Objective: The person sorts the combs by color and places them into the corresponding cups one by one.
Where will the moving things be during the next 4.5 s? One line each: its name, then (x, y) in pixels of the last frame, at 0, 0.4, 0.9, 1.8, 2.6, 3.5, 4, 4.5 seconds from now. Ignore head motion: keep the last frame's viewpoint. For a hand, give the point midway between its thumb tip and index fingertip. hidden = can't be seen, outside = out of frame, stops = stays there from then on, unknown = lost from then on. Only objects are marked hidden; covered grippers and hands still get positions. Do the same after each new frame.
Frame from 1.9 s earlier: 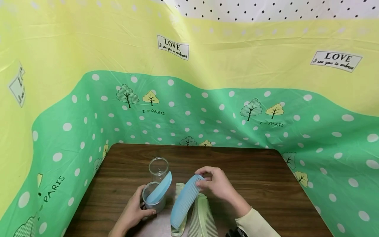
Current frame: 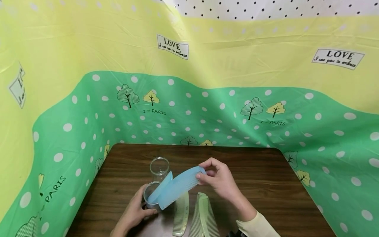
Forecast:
blue plastic comb: (180, 186) (177, 185) (173, 185) (167, 185) (164, 185) (162, 186) stops
right hand: (203, 173) (198, 174) (195, 174) (188, 175) (183, 174) (178, 175) (174, 176) (172, 177)

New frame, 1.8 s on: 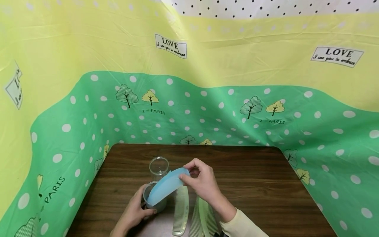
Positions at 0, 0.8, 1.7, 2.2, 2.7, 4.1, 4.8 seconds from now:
blue plastic comb: (167, 185) (164, 185) (161, 186) stops
right hand: (187, 174) (182, 174) (177, 175) (174, 175) (171, 177) (181, 175) (193, 177)

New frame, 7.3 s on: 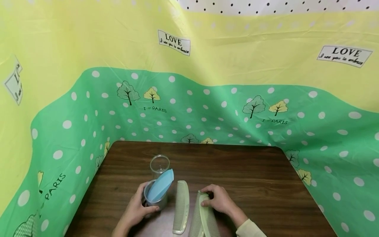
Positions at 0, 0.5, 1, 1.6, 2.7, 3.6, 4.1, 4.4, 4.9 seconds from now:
pale green plastic comb: (207, 216) (208, 217) (209, 216) (210, 215) (210, 213) (209, 207) (206, 198) (205, 191) (202, 184)
right hand: (206, 199) (207, 200) (210, 196) (213, 195) (219, 192) (221, 184) (222, 177) (222, 172) (220, 167)

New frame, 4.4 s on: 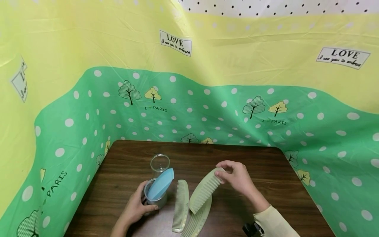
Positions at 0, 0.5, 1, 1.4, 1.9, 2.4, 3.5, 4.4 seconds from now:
pale green plastic comb: (204, 190) (202, 182) (196, 173) (193, 169) (190, 164) (187, 159) (178, 153) (173, 155)
right hand: (222, 171) (220, 166) (216, 159) (213, 155) (210, 152) (208, 149) (198, 144) (190, 146)

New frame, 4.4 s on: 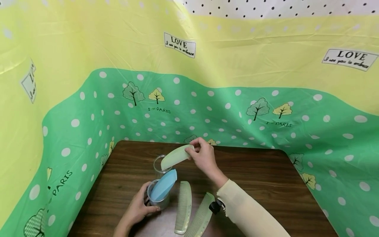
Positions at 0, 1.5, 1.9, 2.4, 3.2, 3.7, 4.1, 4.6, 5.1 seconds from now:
pale green plastic comb: (176, 157) (169, 160) (168, 162) stops
right hand: (193, 147) (182, 150) (180, 151) (179, 152) (178, 154) (180, 155) (182, 159) (186, 166) (187, 172)

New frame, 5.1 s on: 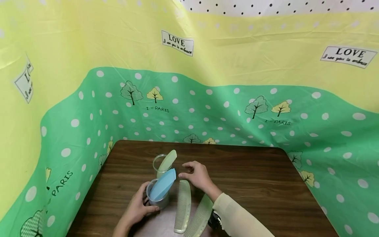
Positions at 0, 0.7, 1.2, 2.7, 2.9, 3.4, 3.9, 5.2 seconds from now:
pale green plastic comb: (184, 206) (184, 206) (184, 206) (184, 206) (185, 206) (186, 205) (187, 203) (189, 198)
right hand: (186, 171) (188, 178) (186, 183) (189, 187) (190, 186) (193, 185) (195, 182) (199, 176)

